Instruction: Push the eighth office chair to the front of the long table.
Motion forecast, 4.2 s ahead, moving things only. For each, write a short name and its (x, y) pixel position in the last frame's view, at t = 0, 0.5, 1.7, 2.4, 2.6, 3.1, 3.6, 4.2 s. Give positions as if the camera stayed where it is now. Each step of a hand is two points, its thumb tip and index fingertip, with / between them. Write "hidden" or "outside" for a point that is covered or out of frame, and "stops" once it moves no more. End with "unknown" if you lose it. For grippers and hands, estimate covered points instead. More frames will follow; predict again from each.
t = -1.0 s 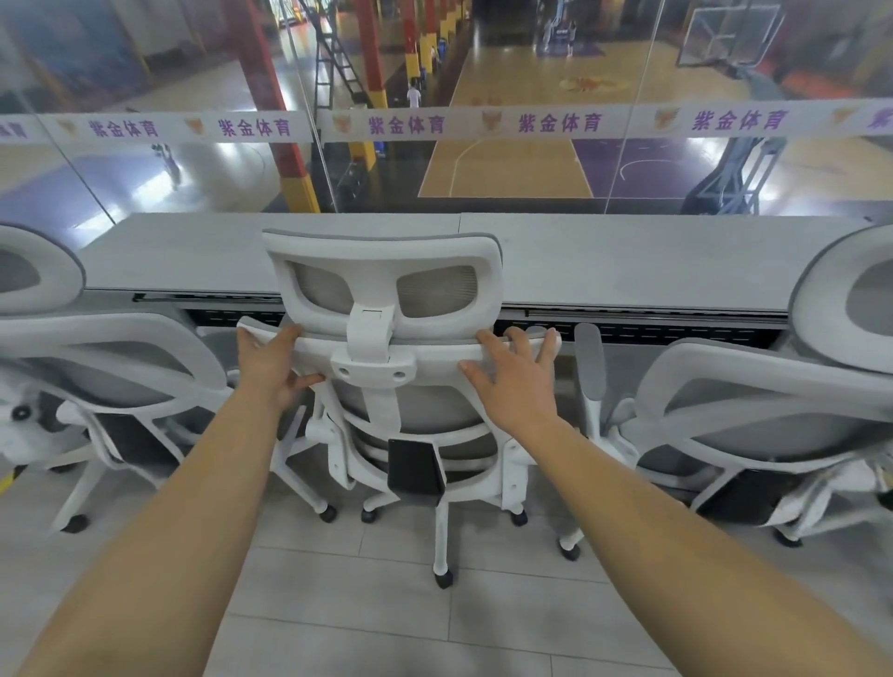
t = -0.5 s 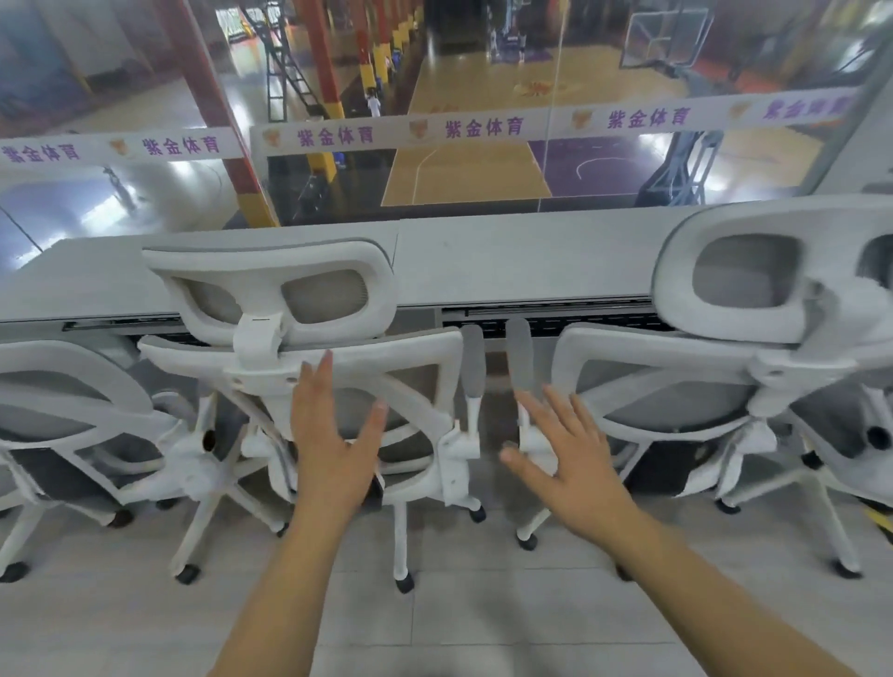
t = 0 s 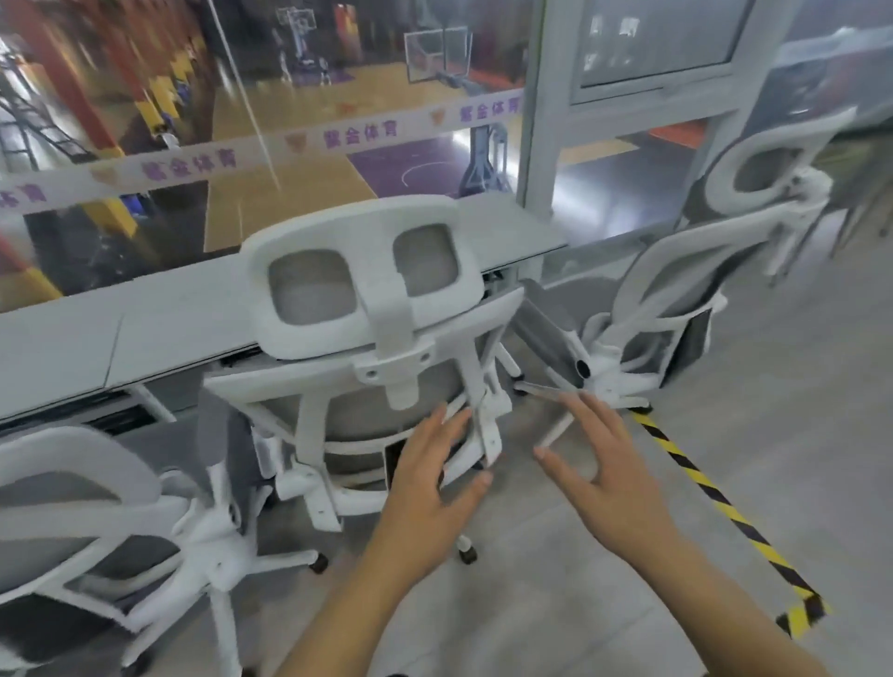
white mesh office chair with headrest: (684, 286) (684, 286) (687, 281) (668, 293) (664, 290) stops
left hand: (490, 472)/(471, 406) (675, 323)/(648, 281) (724, 249)/(691, 244) (704, 254)/(671, 248) (702, 252)/(673, 245) (713, 249)/(679, 243) (706, 255)/(682, 243) (696, 262)/(663, 244)
right hand: (539, 446)/(556, 390) (740, 310)/(760, 271) (815, 214)/(783, 199) (775, 242)/(756, 216) (771, 241)/(755, 212) (786, 232)/(758, 211) (794, 228)/(759, 209) (786, 232)/(761, 209)

